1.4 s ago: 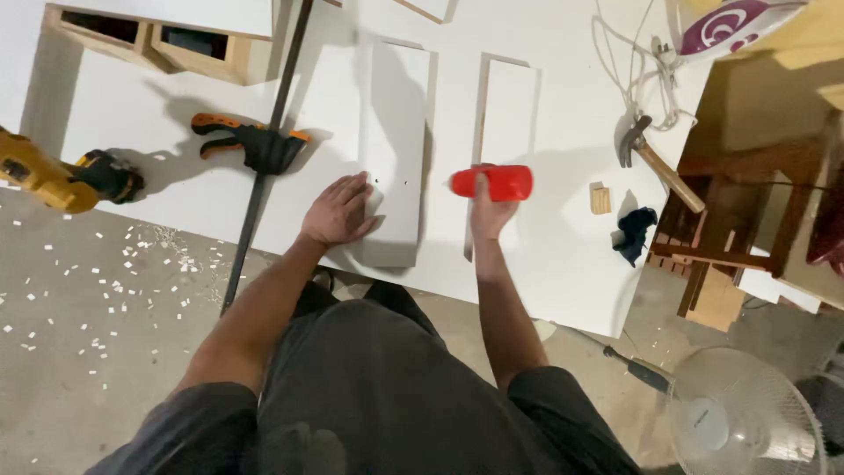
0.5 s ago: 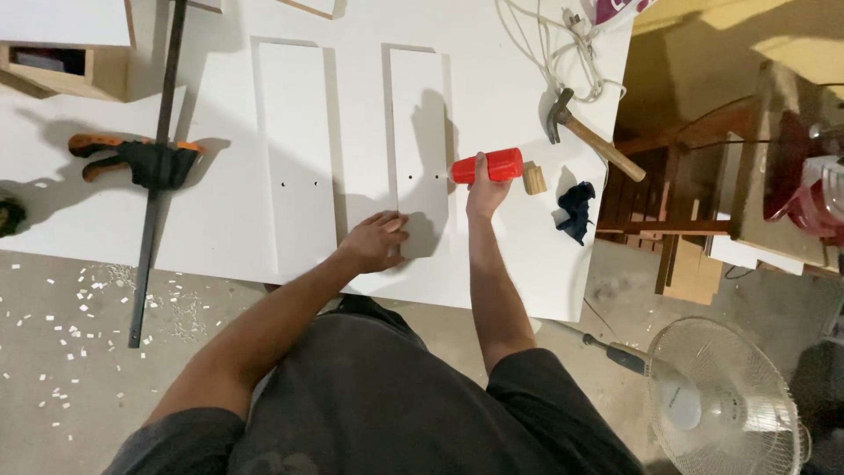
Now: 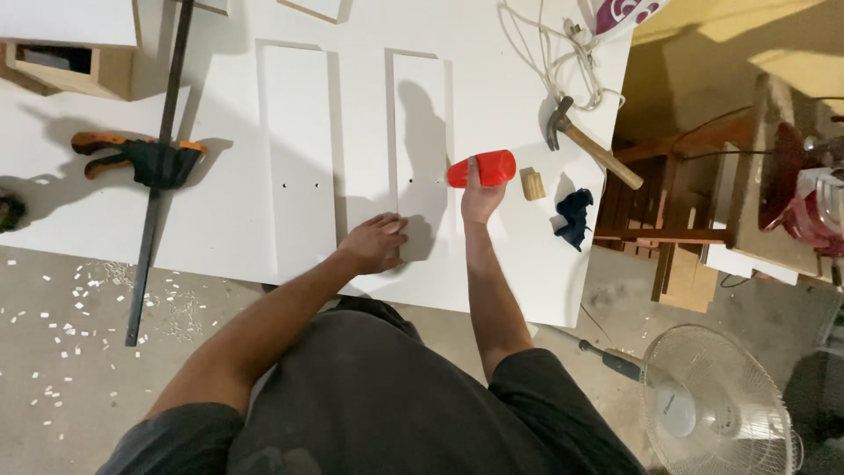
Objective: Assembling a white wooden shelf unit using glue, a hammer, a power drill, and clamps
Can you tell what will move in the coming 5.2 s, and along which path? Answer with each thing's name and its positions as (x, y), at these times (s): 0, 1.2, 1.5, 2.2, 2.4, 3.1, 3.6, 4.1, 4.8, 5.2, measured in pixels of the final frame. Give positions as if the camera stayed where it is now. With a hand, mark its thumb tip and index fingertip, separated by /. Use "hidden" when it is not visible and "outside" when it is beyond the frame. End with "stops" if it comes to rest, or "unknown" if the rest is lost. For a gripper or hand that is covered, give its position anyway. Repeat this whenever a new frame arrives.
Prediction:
red glue bottle: (481, 170) outside outside outside stops
short white board with holes in its end: (63, 20) (43, 10) (47, 5) (315, 98) (310, 97) (299, 91) stops
left hand: (399, 263)/(406, 240) (55, 143)/outside (39, 126)/outside (101, 97)/(107, 97) (108, 43)/(107, 52) (105, 37)/(107, 49) (101, 35)/(103, 46) (102, 29)/(106, 43) (74, 4)/(72, 23) (230, 153)/(219, 151)
right hand: (468, 163)/(489, 162) (146, 42)/(171, 55) (107, 17)/(130, 25) (359, 121)/(369, 125) (338, 132)/(364, 124) (332, 124)/(361, 128) (335, 147)/(362, 141) (286, 218)/(300, 203) (273, 225)/(276, 215) (242, 177)/(243, 150)

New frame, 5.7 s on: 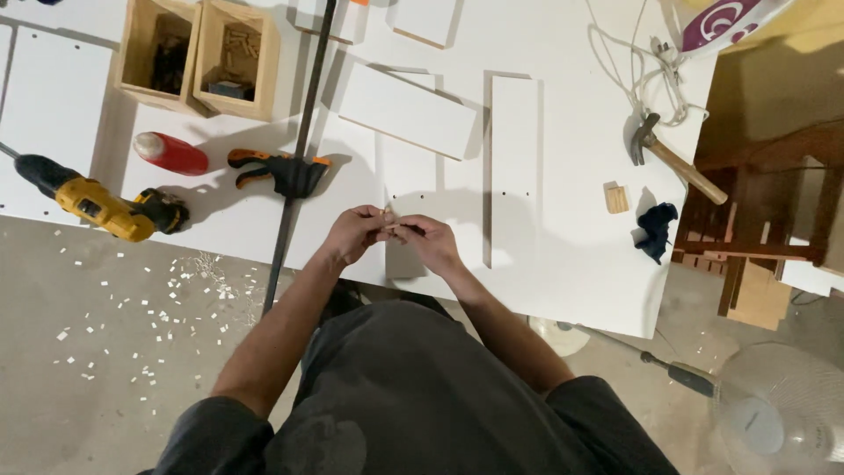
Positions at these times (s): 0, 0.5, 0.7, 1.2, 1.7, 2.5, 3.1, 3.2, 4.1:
small wooden dowel: hidden hidden hidden hidden hidden (412, 220) (426, 200) stops
left hand: (393, 217)/(385, 219) (394, 250)/(392, 247) (384, 237)/(385, 236) (381, 218)/(386, 220) (385, 220)/(388, 220) (391, 247)/(388, 243) (397, 263)/(395, 258) (397, 263)/(395, 261) (394, 249)/(396, 247)
right hand: (397, 228)/(395, 221) (401, 203)/(400, 199) (398, 210)/(396, 204) (394, 220)/(391, 213) (395, 223)/(396, 216) (415, 220)/(417, 217) (427, 200)/(430, 198) (429, 200)/(433, 201) (424, 229)/(423, 223)

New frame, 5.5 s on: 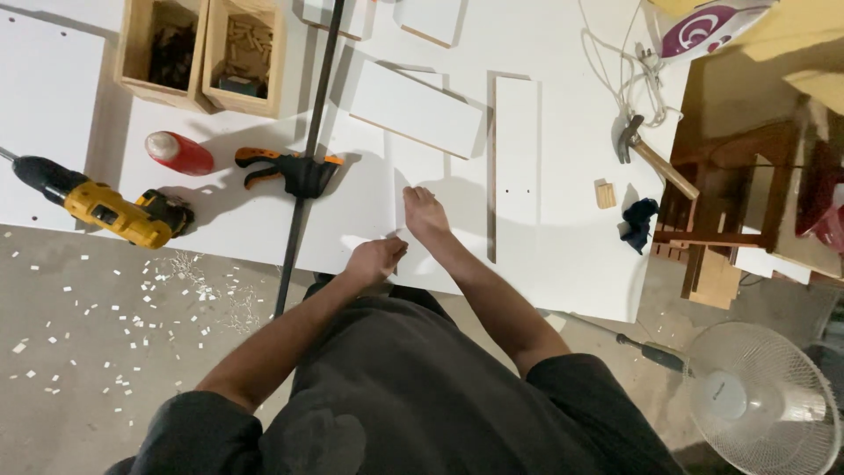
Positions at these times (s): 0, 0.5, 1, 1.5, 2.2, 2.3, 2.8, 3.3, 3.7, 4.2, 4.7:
claw hammer with wooden handle: (657, 160) (657, 160) (657, 160) (658, 157) (549, 235) (499, 251) (453, 241) (454, 239) (452, 238) (452, 237) (536, 257)
left hand: (406, 252)/(403, 251) (405, 254)/(401, 254) (410, 236)/(402, 239) (434, 234)/(421, 244) (416, 234)/(420, 218) (416, 235)/(420, 216) (414, 234)/(416, 216) (415, 236)/(418, 216) (415, 236)/(418, 216) (416, 234)/(417, 216) (426, 237)/(419, 230)
right hand: (408, 199)/(409, 199) (407, 198)/(410, 191) (514, 200)/(510, 195) (648, 163)/(650, 152) (529, 231)/(528, 225) (475, 245)/(478, 239) (437, 226)/(442, 227) (436, 225)/(441, 225) (436, 228)/(441, 226) (433, 226)/(438, 222) (521, 260)/(532, 246)

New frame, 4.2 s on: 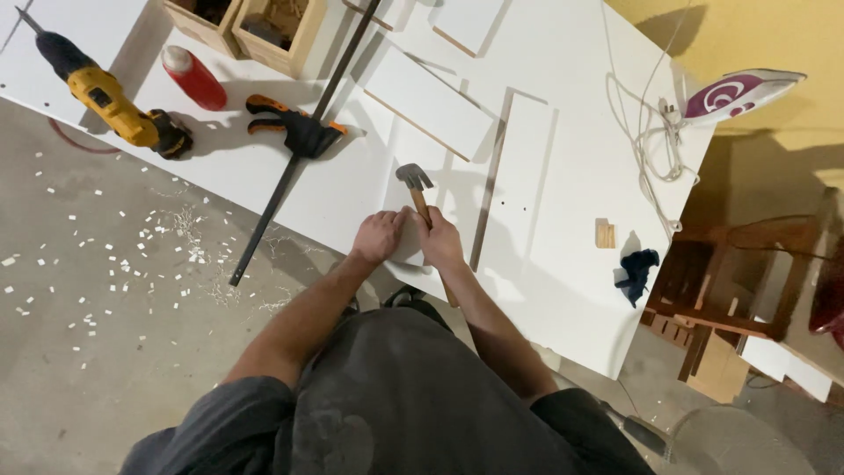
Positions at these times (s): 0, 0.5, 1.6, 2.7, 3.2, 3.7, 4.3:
claw hammer with wooden handle: (429, 227) (514, 273) (576, 292) (572, 248) (573, 253) (570, 255) (476, 242)
small wooden dowel: hidden (400, 223) (520, 205) hidden (525, 207) stops
left hand: (400, 226)/(406, 210) (407, 228)/(402, 221) (525, 206)/(527, 201) (505, 249)/(503, 231) (507, 250)/(507, 231) (507, 250)/(505, 232) (425, 236)/(426, 227)
right hand: (414, 214)/(422, 215) (499, 276)/(513, 264) (549, 301)/(559, 290) (548, 244)/(546, 238) (551, 248)/(546, 245) (551, 246)/(546, 242) (459, 234)/(459, 229)

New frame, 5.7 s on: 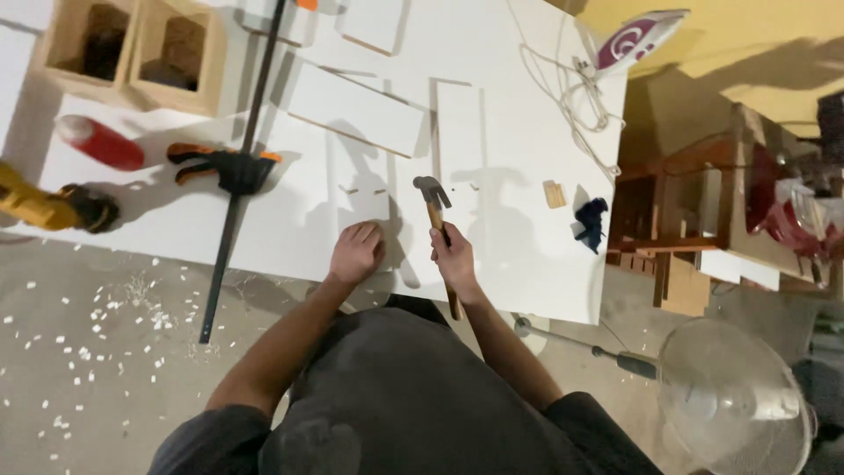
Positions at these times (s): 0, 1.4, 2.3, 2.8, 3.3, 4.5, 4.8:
short white board with holes in its end: (356, 111) (356, 111) (356, 111) (356, 111) (364, 106) (396, 220) (405, 222)
claw hammer with wooden handle: (442, 240) (517, 196) (563, 148) (572, 160) stops
left hand: (382, 243)/(381, 233) (352, 242)/(352, 237) (350, 274)/(340, 290) (316, 248)/(308, 257) (272, 237)/(267, 240) (313, 130)/(286, 120) (313, 120)/(275, 91)
right hand: (436, 231)/(436, 226) (511, 187)/(516, 181) (553, 149)/(563, 136) (423, 156)/(425, 155) (421, 131)/(419, 133) (435, 286)/(430, 268) (442, 285)/(437, 268)

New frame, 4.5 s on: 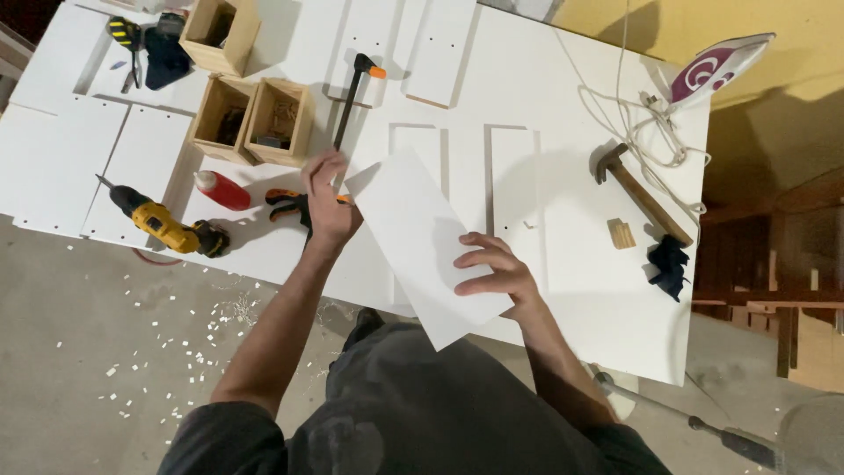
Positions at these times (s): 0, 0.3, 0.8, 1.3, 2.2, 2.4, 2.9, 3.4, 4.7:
red glue bottle: (224, 190) (224, 190) (224, 190) (224, 190) (224, 190) (224, 190) (224, 190) (224, 190) (663, 212)
short white board with holes in its end: (427, 248) (433, 250) (441, 240) (450, 228) (449, 207) (446, 244) (453, 260) (321, 290) (392, 236)
left hand: (366, 172)/(343, 165) (366, 165)/(334, 143) (368, 175)/(392, 163) (425, 243)/(431, 235) (424, 227)/(401, 174) (404, 224)/(410, 208) (436, 275)/(430, 256) (321, 314)/(309, 305) (362, 224)/(373, 229)
right hand: (461, 311)/(457, 294) (464, 310)/(461, 294) (469, 289)/(468, 279) (479, 271)/(477, 264) (472, 158)/(485, 154) (456, 211)/(454, 216) (456, 263)/(447, 243) (342, 302)/(326, 287) (674, 226)/(742, 166)

